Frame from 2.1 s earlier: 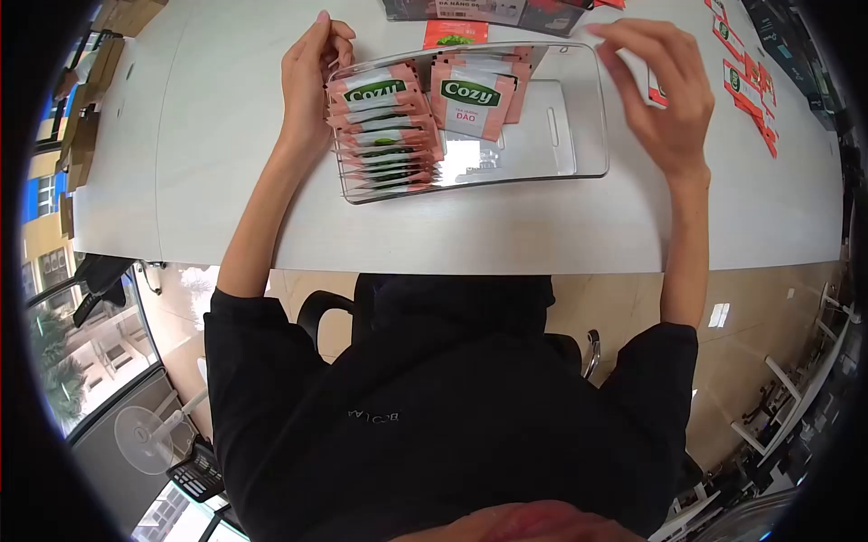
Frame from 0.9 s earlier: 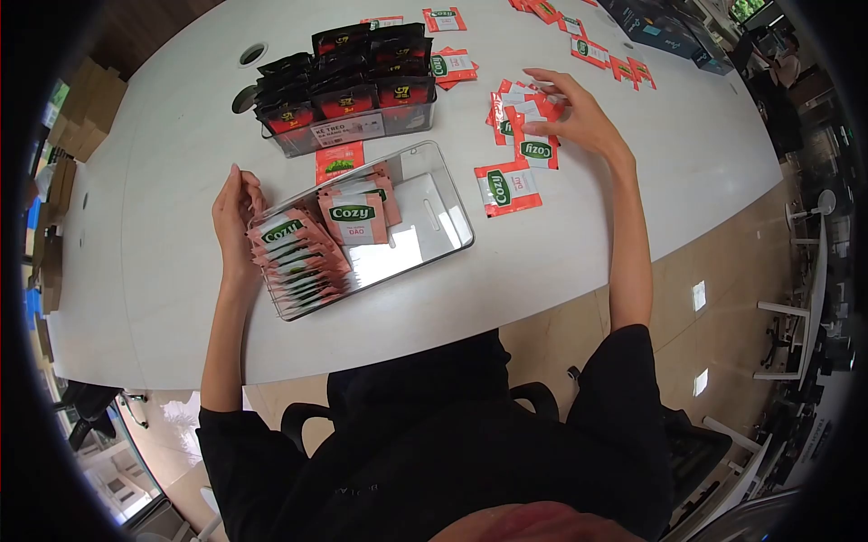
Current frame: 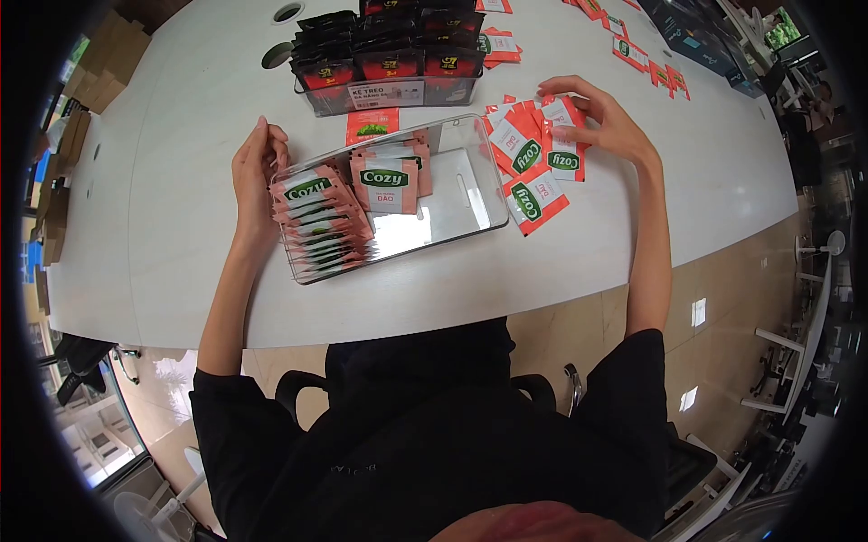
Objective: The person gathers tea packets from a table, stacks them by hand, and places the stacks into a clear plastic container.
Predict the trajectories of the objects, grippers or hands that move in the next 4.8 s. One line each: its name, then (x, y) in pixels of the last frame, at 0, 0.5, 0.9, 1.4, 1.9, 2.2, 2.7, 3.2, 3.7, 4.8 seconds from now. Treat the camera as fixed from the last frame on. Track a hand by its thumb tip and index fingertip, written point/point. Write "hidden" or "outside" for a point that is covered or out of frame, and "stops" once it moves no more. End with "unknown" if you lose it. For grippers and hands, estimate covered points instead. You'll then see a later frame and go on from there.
bunch of red Cozy tea packets: (526, 135) (504, 140) (572, 74) (591, 70) (592, 75) (605, 80) (604, 81) (586, 87) (584, 89) (587, 95)
right hand: (553, 137)/(544, 93) (506, 171)/(499, 97) (553, 87)/(573, 62) (586, 76)/(594, 61) (582, 87)/(597, 71) (593, 87)/(610, 67) (600, 87)/(615, 58) (587, 88)/(585, 66) (568, 102)/(583, 73) (589, 86)/(601, 75)

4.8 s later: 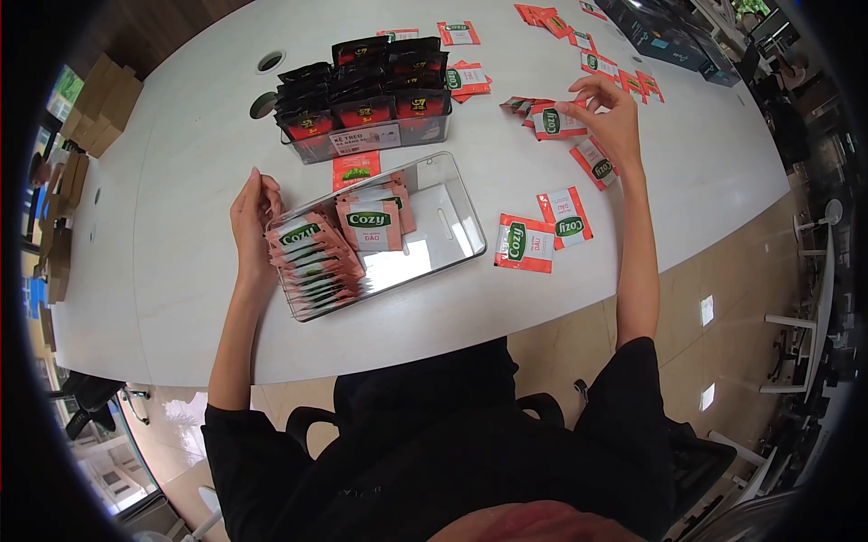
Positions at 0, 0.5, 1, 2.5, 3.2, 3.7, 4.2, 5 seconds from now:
bunch of red Cozy tea packets: (549, 118) (550, 120) (546, 106) (549, 131) (564, 89) (582, 72) (594, 74) (593, 242)
left hand: (253, 170)/(275, 192) (253, 169)/(273, 195) (253, 169)/(274, 193) (256, 169)/(276, 192) (255, 169)/(276, 192) (255, 169)/(276, 191) (146, 208)/(182, 208) (529, 274)/(516, 262)
right hand: (557, 107)/(568, 94) (556, 113)/(564, 97) (559, 101)/(561, 88) (545, 166)/(539, 105) (549, 104)/(564, 80) (562, 84)/(581, 68) (576, 86)/(601, 71) (570, 254)/(590, 233)

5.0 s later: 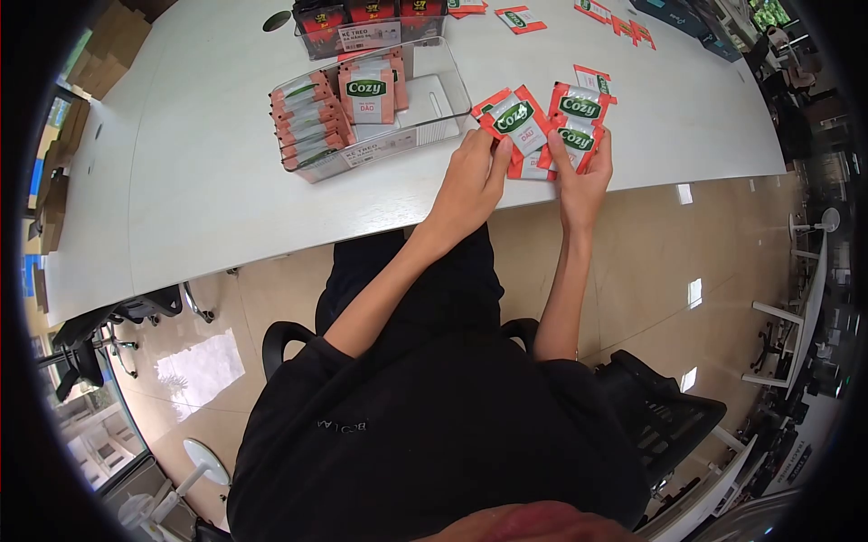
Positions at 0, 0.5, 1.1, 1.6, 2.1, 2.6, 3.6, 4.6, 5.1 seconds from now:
bunch of red Cozy tea packets: (575, 125) (485, 154) (475, 153) (488, 155) (495, 168) (488, 158) (472, 182) (379, 104) (379, 104)
left hand: (513, 147)/(501, 140) (475, 168)/(471, 144) (463, 176)/(437, 136) (449, 171)/(446, 133) (450, 161)/(442, 125) (453, 159)/(445, 147) (409, 189)/(415, 156) (413, 175)/(385, 162) (492, 185)/(479, 139)
right hand: (553, 132)/(572, 119) (504, 151)/(494, 127) (470, 164)/(493, 121) (469, 164)/(497, 117) (496, 175)/(517, 146) (464, 172)/(489, 134) (456, 185)/(458, 152) (434, 72)/(436, 36) (516, 142)/(542, 114)

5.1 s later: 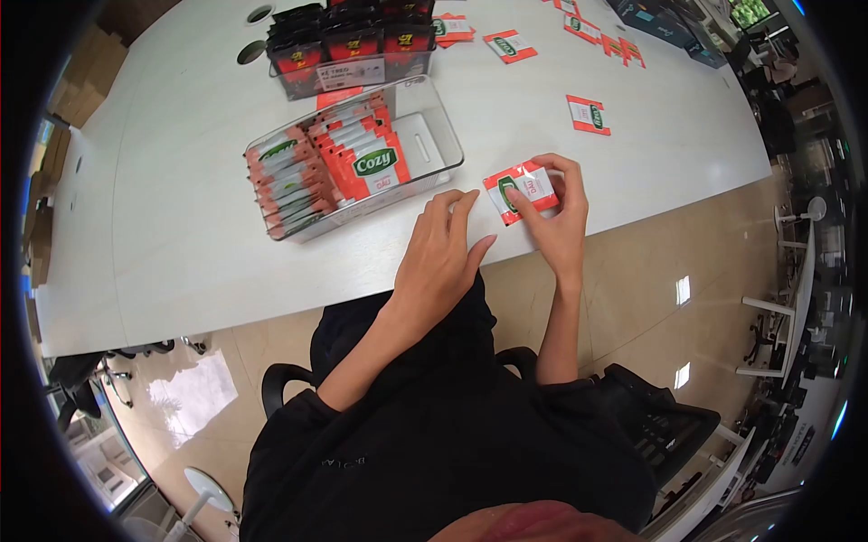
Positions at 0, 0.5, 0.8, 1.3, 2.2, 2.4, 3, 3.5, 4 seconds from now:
red Cozy tea packet stack: (522, 191) (483, 210) (474, 212) (474, 215) (441, 217) (438, 216) (456, 210) (443, 212) (440, 212)
red Cozy tea packet: (587, 115) (588, 115) (568, 142) hidden hidden hidden hidden hidden hidden
red Cozy tea packet: (510, 46) (510, 46) (510, 46) (510, 46) (504, 105) (503, 142) hidden hidden hidden
small pile of red Cozy tea packets: (453, 28) (453, 28) (453, 28) (453, 28) (453, 28) (453, 28) (453, 28) (453, 28) (463, 69)
left hand: (487, 240)/(473, 195) (481, 227)/(466, 205) (470, 221)/(458, 211) (466, 221)/(459, 203) (445, 227)/(426, 209) (443, 226)/(424, 207) (451, 228)/(438, 208) (434, 224)/(427, 207) (435, 224)/(420, 207)
right hand: (510, 192)/(537, 160) (590, 124)/(587, 115) (573, 153)/(577, 141) (492, 206)/(492, 189) (519, 115)/(520, 90) (507, 166)/(503, 131) (462, 216)/(477, 201) (462, 46)/(464, 17) (465, 59)/(455, 45)

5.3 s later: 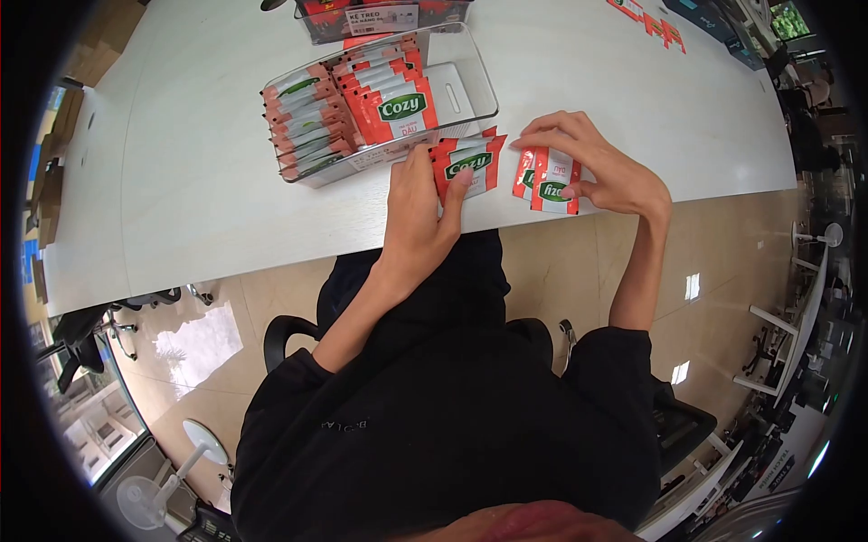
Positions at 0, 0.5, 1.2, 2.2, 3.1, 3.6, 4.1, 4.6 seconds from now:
red tea packet with green leaf picture: hidden hidden hidden (654, 18) (596, 37) stops
red Cozy tea packet: hidden hidden hidden (668, 33) (628, 2) (607, 13) outside (589, 1)
left hand: (465, 173)/(444, 154) (464, 177)/(440, 156) (468, 191)/(451, 149) (469, 183)/(447, 151) (468, 186)/(448, 156) stops
right hand: (575, 192)/(522, 147) (551, 178)/(564, 155) (496, 162)/(504, 125) (646, 33)/(659, 31) (630, 10)/(634, 2) (620, 7)/outside (621, 5)/outside outside

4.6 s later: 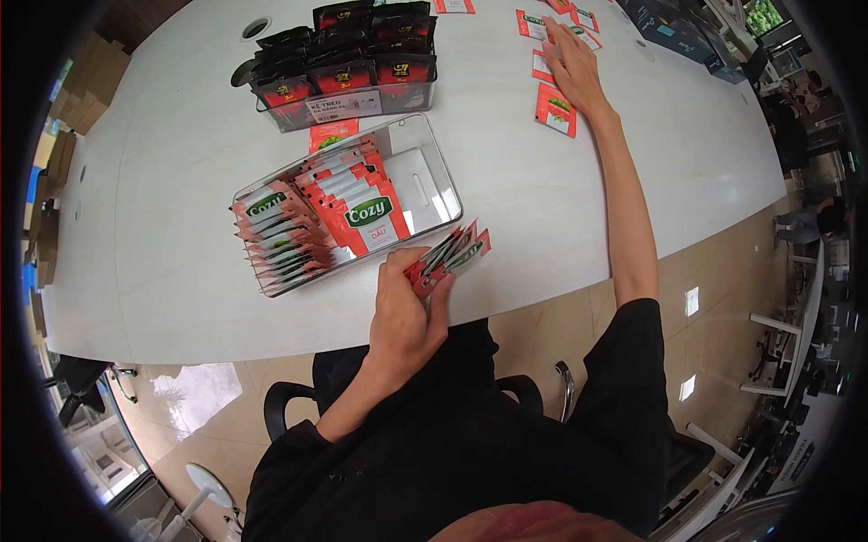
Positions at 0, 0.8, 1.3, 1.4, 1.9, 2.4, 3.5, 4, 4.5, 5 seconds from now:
red Cozy tea packet: (544, 66) (544, 66) (544, 66) (544, 66) (544, 66) (544, 66) (528, 60) (525, 78) (453, 315) hidden
red Cozy tea packet: (533, 26) (583, 66) (580, 67) (572, 62) (529, 62) (529, 62) hidden hidden hidden hidden
red Cozy tea packet: (585, 37) (585, 37) (585, 37) (585, 37) (571, 38) (599, 101) (511, 92) (525, 88) hidden hidden
left hand: (445, 280)/(426, 250) (443, 279)/(421, 252) (446, 279)/(426, 252) (446, 280)/(426, 254) (445, 280)/(425, 254) (445, 279)/(423, 253) (451, 280)/(430, 253) (444, 279)/(422, 250) (433, 277)/(407, 251) (443, 288)/(420, 242)
right hand: (545, 46)/(543, 24) (598, 81)/(590, 63) (589, 79)/(592, 70) (584, 72)/(589, 70) (572, 52)/(580, 36) (589, 85)/(595, 68) (507, 88)/(548, 55) (525, 76)/(530, 60) (493, 257)/(495, 230) (466, 267)/(466, 224)

